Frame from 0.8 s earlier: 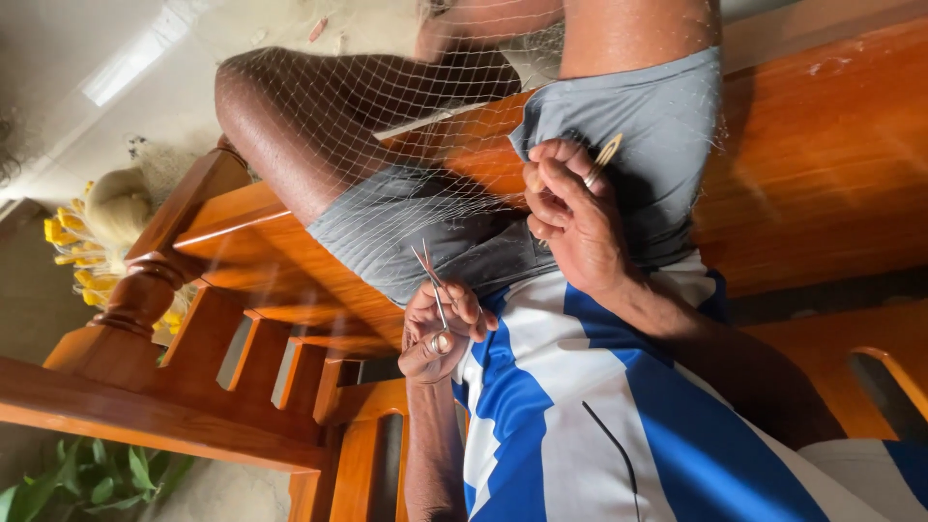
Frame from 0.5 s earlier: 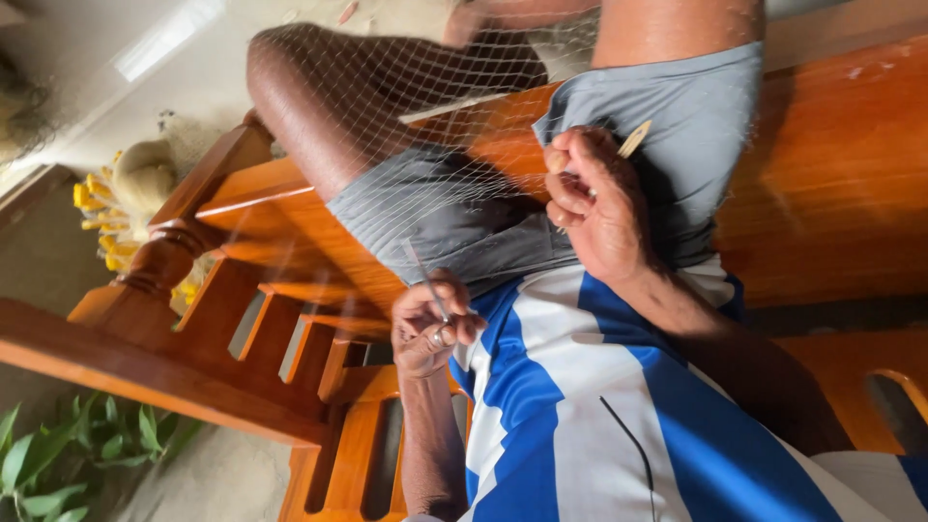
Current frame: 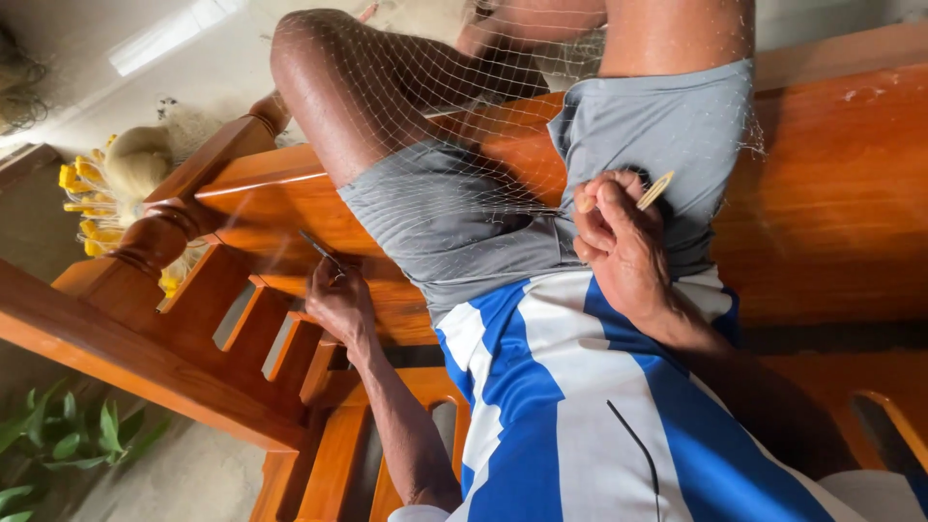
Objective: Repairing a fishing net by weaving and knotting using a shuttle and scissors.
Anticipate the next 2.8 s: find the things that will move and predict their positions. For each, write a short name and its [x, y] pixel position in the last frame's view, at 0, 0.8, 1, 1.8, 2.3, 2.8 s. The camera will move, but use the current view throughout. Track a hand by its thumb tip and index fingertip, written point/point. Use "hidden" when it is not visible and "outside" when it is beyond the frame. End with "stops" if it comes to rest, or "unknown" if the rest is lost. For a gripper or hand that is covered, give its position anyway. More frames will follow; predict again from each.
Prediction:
small metal scissors: [328, 255] [311, 237] [326, 238] stops
wooden netting shuttle: [641, 204] [638, 198] [637, 195] [543, 187] [492, 250] [443, 310]
white mesh fishing net: [486, 116] [473, 105] [469, 110] [468, 133] [472, 175] [482, 180]
left hand: [342, 271]/[332, 255] [342, 250]/[316, 243] [340, 251]/[334, 246] [381, 270]/[377, 266] [508, 336]/[495, 313] [391, 322]/[401, 330]
right hand: [603, 185]/[595, 189] [597, 183]/[591, 185] [596, 178]/[590, 178] [492, 195]/[493, 192] [500, 302]/[485, 286] [507, 310]/[513, 313]

